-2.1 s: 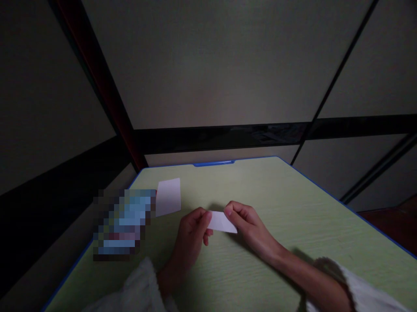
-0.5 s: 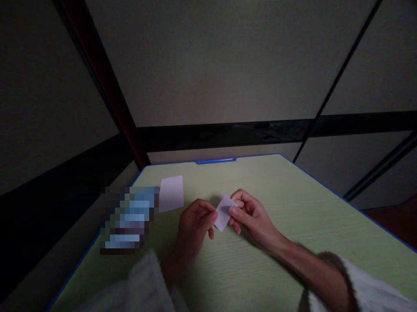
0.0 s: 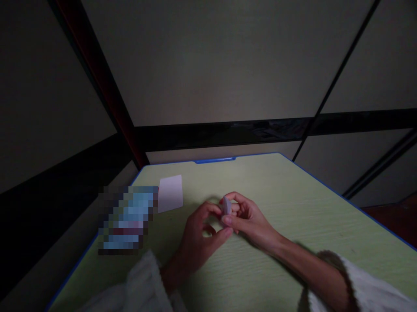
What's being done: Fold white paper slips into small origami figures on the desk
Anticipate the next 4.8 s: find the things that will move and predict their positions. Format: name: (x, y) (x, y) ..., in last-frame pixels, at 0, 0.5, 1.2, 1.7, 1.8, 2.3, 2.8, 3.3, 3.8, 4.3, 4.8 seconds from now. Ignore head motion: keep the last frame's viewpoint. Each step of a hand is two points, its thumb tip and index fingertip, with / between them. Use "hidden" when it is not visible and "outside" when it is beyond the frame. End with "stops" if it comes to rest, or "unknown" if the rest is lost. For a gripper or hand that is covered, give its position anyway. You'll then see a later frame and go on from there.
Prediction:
creased white paper slip: (227, 209) (228, 209) (224, 211) (218, 215) (217, 216) (216, 212) (217, 208) (220, 207) (219, 210) (213, 212) (225, 226)
left hand: (229, 227)/(223, 218) (229, 225)/(224, 217) (223, 217)/(220, 215) (216, 208)/(216, 215) (216, 210)/(216, 213) (219, 212)/(222, 215) (214, 207)/(218, 206) (204, 201)/(204, 215) (200, 201)/(201, 213) (206, 200)/(200, 199) (221, 214)/(220, 210)
right hand: (223, 219)/(223, 207) (224, 219)/(224, 207) (224, 217)/(219, 208) (220, 220)/(217, 210) (221, 217)/(216, 211) (224, 209)/(225, 203) (222, 209)/(225, 198) (227, 203)/(238, 207) (227, 206)/(238, 210) (222, 214)/(232, 214) (227, 204)/(234, 213)

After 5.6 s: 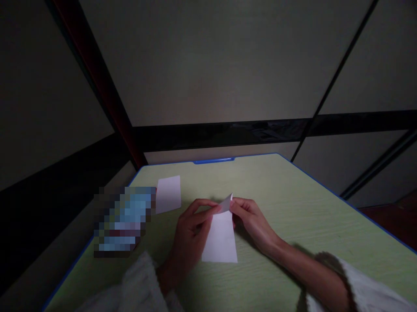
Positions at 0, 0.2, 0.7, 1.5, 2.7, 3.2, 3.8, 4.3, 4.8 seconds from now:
creased white paper slip: (222, 231) (221, 232) (219, 227) (219, 223) stops
left hand: (213, 215)/(225, 206) (213, 216)/(224, 207) (212, 213)/(217, 204) (212, 212)/(212, 219) (211, 207)/(211, 222) (208, 207)/(208, 221) (207, 205)/(205, 222) (209, 205)/(206, 223) (216, 213)/(218, 220)
right hand: (227, 201)/(229, 216) (231, 201)/(239, 201) (223, 208)/(223, 213) (226, 203)/(231, 211) (225, 209)/(231, 214) stops

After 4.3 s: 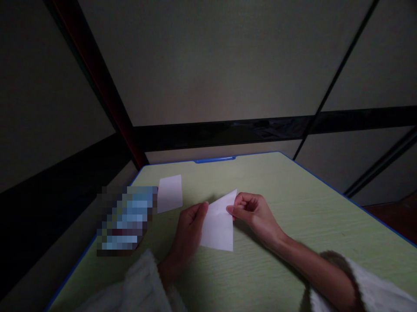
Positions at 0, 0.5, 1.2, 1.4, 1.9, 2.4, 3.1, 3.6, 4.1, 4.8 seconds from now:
left hand: (210, 204)/(208, 222) (217, 212)/(219, 219) (212, 209)/(215, 220) (212, 208)/(215, 219) (202, 205)/(207, 207) (213, 207)/(211, 223) (213, 204)/(210, 222) (213, 204)/(209, 222) (215, 205)/(208, 223) (217, 211)/(207, 227)
right hand: (227, 209)/(235, 213) (228, 209)/(235, 211) (228, 210)/(236, 214) (228, 210)/(236, 213) (228, 208)/(236, 212) (227, 210)/(235, 214) (226, 210)/(235, 214) (226, 210)/(236, 214) (224, 211)/(234, 214) (222, 207)/(227, 200)

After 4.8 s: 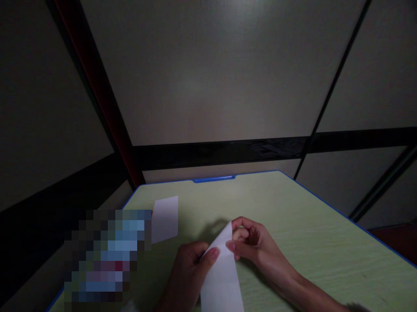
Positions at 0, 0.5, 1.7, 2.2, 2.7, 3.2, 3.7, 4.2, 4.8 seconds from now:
creased white paper slip: (221, 273) (225, 277) (229, 291) (230, 292) (233, 291) (231, 294) (231, 298) (227, 290) (227, 287)
left hand: (219, 248)/(208, 270) (225, 256)/(213, 276) (231, 265)/(214, 284) (231, 266)/(213, 285) (230, 266)/(214, 282) (230, 267)/(220, 283) (229, 267)/(222, 282) (228, 264)/(227, 277) (228, 261)/(227, 271)
right hand: (225, 246)/(230, 234) (229, 233)/(232, 245) (236, 238)/(238, 244) (236, 239)/(242, 249) (228, 234)/(235, 246) (226, 240)/(235, 261) (222, 245)/(233, 260) (222, 250)/(230, 262) (228, 255)/(228, 254)

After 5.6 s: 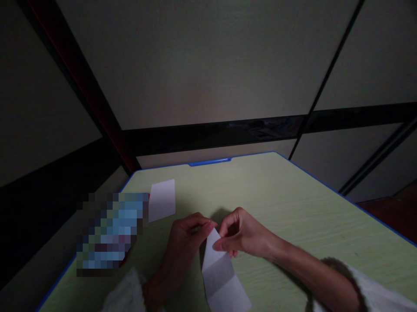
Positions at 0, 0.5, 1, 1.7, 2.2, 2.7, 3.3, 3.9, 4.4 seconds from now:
creased white paper slip: (220, 274) (217, 271) (220, 269) (212, 268) (213, 266) (214, 260) (213, 257) (211, 253) (211, 251)
left hand: (214, 224)/(216, 233) (190, 204)/(191, 208) (213, 220)/(211, 232) (208, 218)/(207, 228) (207, 217)/(206, 226) (207, 215)/(204, 226) (210, 217)/(203, 231) (205, 216)/(198, 232) (205, 215)/(198, 231)
right hand: (213, 252)/(223, 249) (208, 251)/(222, 247) (210, 246)/(223, 243) (212, 234)/(217, 240) (212, 237)/(218, 243) (212, 233)/(216, 239) (214, 228)/(217, 237) (218, 223)/(218, 234) (216, 227)/(217, 235)

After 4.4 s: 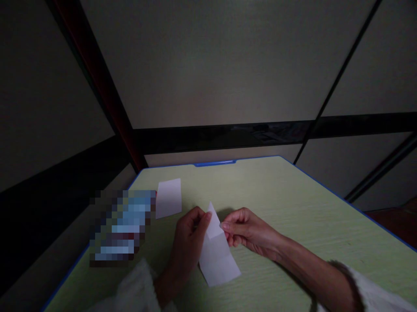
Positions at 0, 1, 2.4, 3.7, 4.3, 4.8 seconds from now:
creased white paper slip: (216, 249) (217, 257) (232, 262) (242, 234) (238, 245) (238, 244)
left hand: (211, 214)/(204, 229) (218, 220)/(212, 235) (228, 229)/(222, 244) (221, 228)/(222, 243) (227, 229)/(222, 244) (228, 228)/(221, 244)
right hand: (221, 226)/(222, 234) (220, 224)/(227, 236) (228, 208)/(239, 224) (248, 191)/(253, 205) (227, 212)/(232, 219) (226, 217)/(228, 223)

